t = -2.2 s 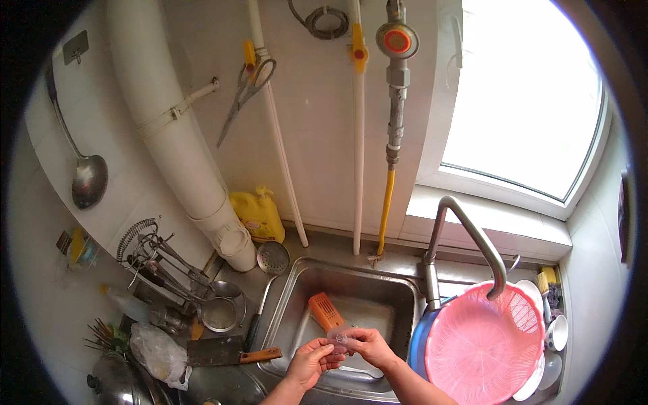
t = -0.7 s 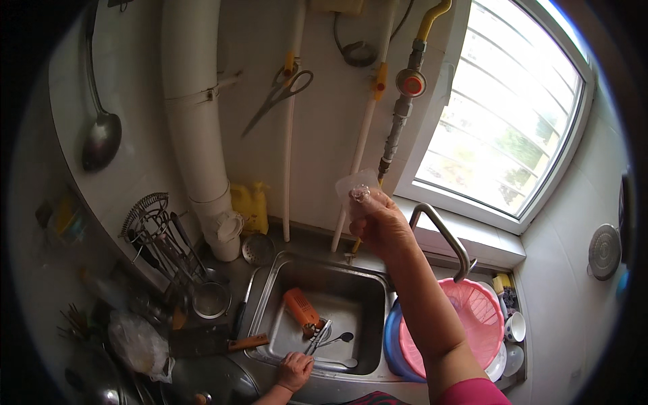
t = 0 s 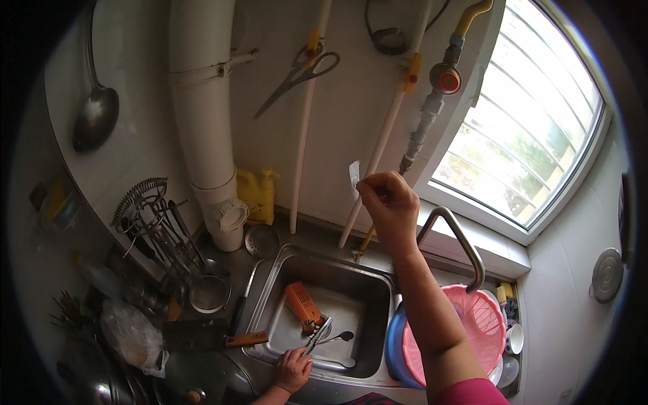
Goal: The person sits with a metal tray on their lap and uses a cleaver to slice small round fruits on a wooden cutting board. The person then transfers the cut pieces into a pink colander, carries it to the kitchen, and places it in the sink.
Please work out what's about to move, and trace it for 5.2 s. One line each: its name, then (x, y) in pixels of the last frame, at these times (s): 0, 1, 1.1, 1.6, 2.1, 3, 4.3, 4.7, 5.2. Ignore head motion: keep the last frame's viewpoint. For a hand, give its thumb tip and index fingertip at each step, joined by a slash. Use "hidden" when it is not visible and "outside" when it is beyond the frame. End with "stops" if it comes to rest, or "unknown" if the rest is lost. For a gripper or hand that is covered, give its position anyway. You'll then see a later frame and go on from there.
clear plastic adhesive hook: (355, 179) (315, 291) (320, 293) (314, 306) (324, 314) (351, 271) (349, 97) (359, 104) (359, 87)
left hand: (310, 364)/(310, 358) (317, 312)/(303, 314) (313, 313)/(302, 316) (305, 317)/(299, 320) (317, 322)/(310, 324) (318, 330)/(315, 324) (304, 363)/(305, 361) stops
right hand: (361, 187)/(366, 185) (322, 293)/(325, 294) (323, 295)/(326, 297) (321, 314)/(324, 309) (332, 320)/(336, 314) (351, 277)/(357, 275) (357, 105)/(354, 102) (364, 111)/(365, 106) (362, 88)/(363, 84)

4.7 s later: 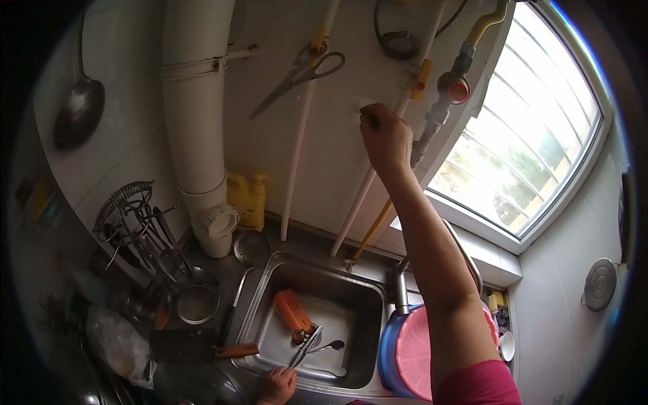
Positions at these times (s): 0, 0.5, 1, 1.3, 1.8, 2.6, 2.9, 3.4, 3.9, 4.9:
clear plastic adhesive hook: (362, 109) (363, 91) (366, 90) (367, 89) (367, 88) (369, 79) (370, 75) (371, 69) hidden hidden
right hand: (368, 117)/(369, 112) (366, 92)/(367, 88) (367, 91)/(368, 84) (366, 90)/(367, 83) (367, 90)/(367, 83) (370, 81)/(371, 74) (371, 76)/(372, 69) (372, 71)/(372, 62) (368, 71)/(369, 66) (379, 66)/(379, 56)

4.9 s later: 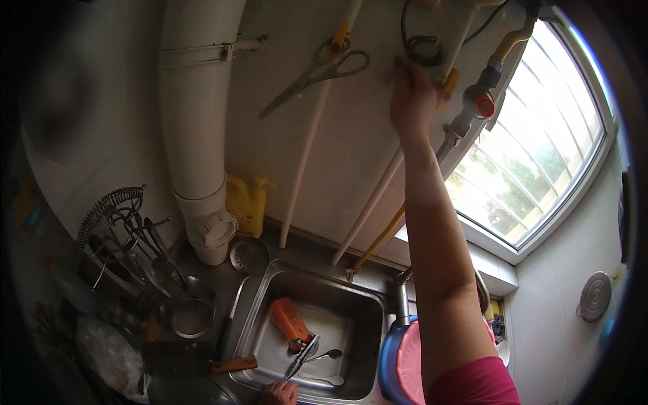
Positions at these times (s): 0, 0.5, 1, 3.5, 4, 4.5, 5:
metal tongs: (303, 356) (303, 356) (303, 356) (303, 356) (303, 356) (301, 356) (313, 346)
right hand: (401, 70)/(400, 60) (395, 63)/(387, 55) (401, 83)/(393, 80) unknown

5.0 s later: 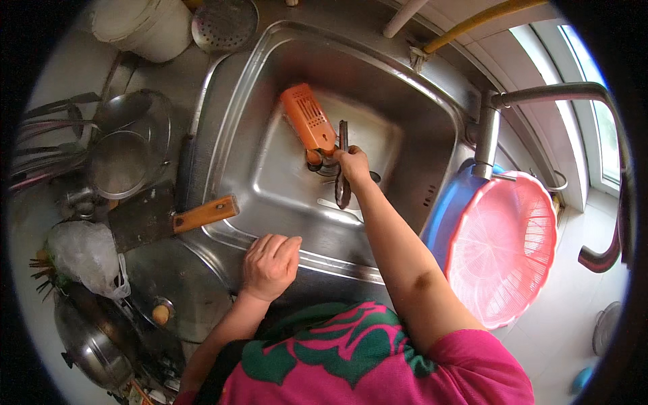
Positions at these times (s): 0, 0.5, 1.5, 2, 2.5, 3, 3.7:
orange plastic utensil holder: (309, 119) (312, 112) (319, 240) (319, 256) (311, 252) stops
metal tongs: (343, 165) (349, 123) (379, 246) (346, 248) (347, 256) stops
small silver spoon: (307, 150) (307, 150) (307, 150) (307, 150) (296, 130) (367, 125) (378, 130)
left hand: (295, 245)/(297, 241) (297, 245)/(297, 238) (322, 252)/(313, 220) (330, 264)/(312, 222) (326, 268)/(296, 225) stops
right hand: (337, 152)/(340, 153) (334, 122)/(343, 116) (373, 254)/(364, 238) (368, 141)/(365, 126) (304, 145)/(312, 136) (362, 136)/(373, 136) (368, 144)/(378, 143)

